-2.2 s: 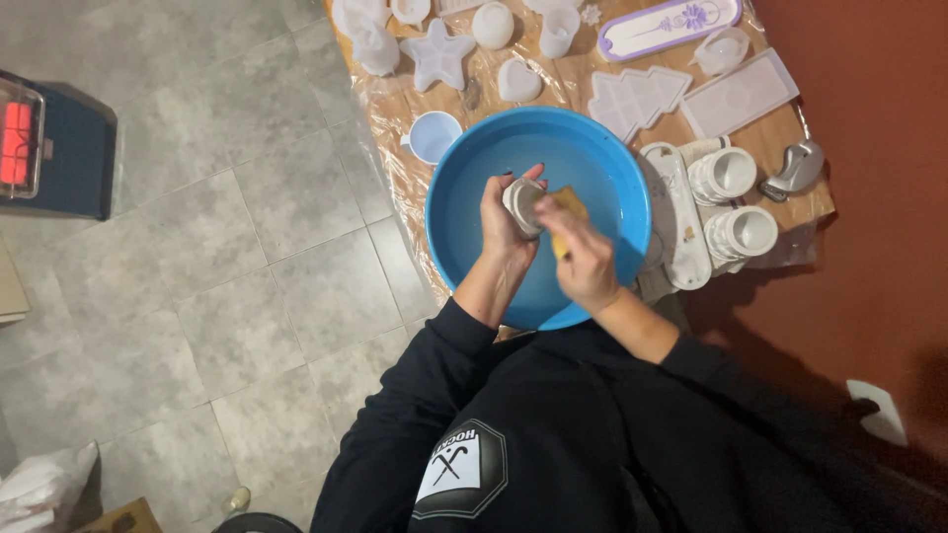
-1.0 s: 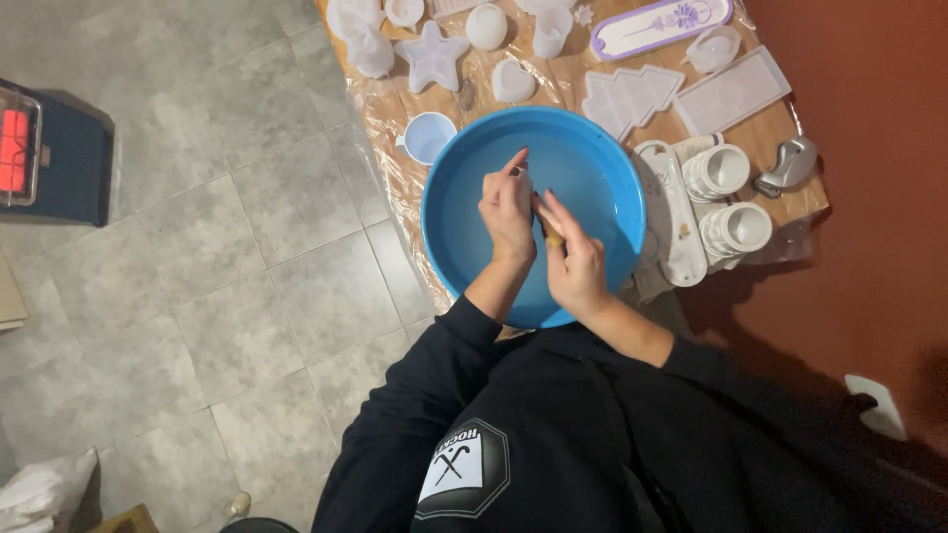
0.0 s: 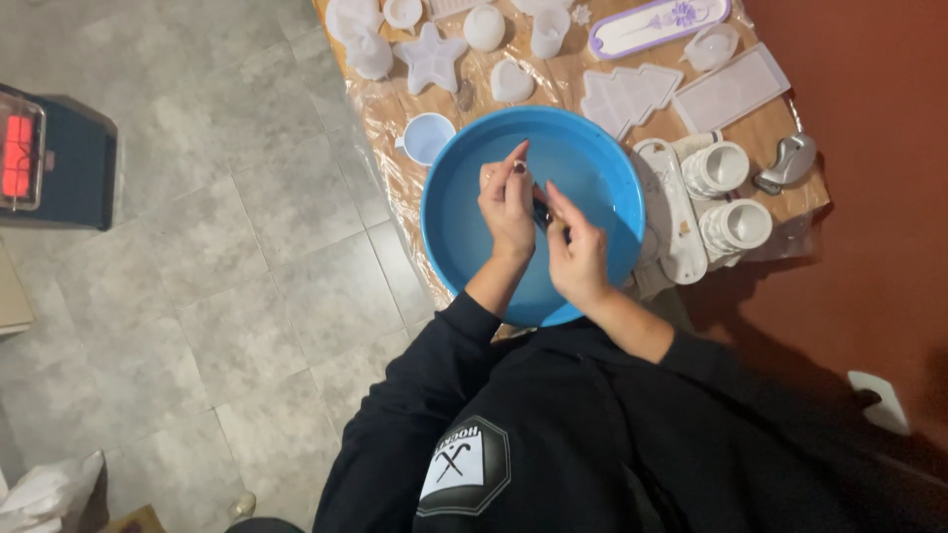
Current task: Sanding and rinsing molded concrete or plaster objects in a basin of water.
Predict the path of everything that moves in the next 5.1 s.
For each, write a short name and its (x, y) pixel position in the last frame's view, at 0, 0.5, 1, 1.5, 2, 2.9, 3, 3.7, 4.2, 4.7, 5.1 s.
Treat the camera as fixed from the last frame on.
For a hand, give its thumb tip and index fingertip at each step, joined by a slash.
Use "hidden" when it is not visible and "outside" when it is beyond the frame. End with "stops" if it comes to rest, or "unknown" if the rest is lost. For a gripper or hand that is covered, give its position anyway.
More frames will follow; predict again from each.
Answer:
black sandpaper sheet with yellow back: (544, 216) (543, 218) (545, 215) (544, 215) (544, 217) (549, 218) (549, 234) (559, 211) (571, 207) (573, 204) (618, 165)
left hand: (518, 169)/(527, 147) (517, 170)/(522, 146) (521, 171)/(527, 146) (519, 166)/(525, 143) (517, 171)/(528, 147) (524, 166)/(535, 145) (502, 163)/(522, 142) (492, 156)/(528, 141) (507, 163)/(546, 153) (503, 162)/(539, 151) (498, 166)/(537, 154)
right hand: (555, 218)/(553, 179) (552, 219)/(549, 182) (554, 220)/(551, 183) (553, 222)/(550, 182) (557, 220)/(551, 182) (555, 226)/(553, 192) (557, 230)/(551, 194) (559, 228)/(540, 191) (573, 231)/(553, 193) (577, 236)/(559, 194) (631, 160)/(635, 128)

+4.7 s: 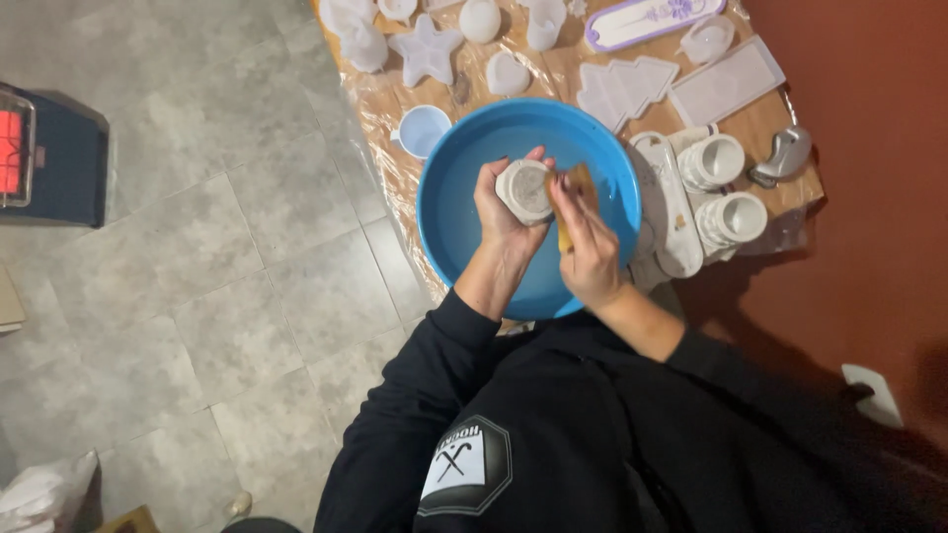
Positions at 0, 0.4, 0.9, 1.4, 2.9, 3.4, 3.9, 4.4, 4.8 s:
small round white plaster piece: (526, 191) (523, 195) (531, 201) hidden hidden hidden (524, 221) (682, 143) (668, 166)
black sandpaper sheet with yellow back: (573, 201) (618, 163) (559, 224) (590, 184) (605, 181) (613, 181) (676, 157) (782, 147) (808, 155)
left hand: (504, 160)/(540, 149) (499, 164)/(537, 152) (513, 178)/(534, 161) (509, 156)/(512, 153) (538, 194)/(538, 180) (516, 208)/(521, 194) (532, 241)/(528, 195) (673, 188)/(700, 142) (674, 178)/(668, 177)
right hand: (577, 234)/(560, 191) (631, 158)/(636, 127) (559, 218)/(556, 180) (600, 196)/(604, 159) (615, 172)/(606, 155) (622, 179)/(612, 164) (703, 149)/(707, 134) (819, 151)/(826, 134) (847, 159)/(854, 147)

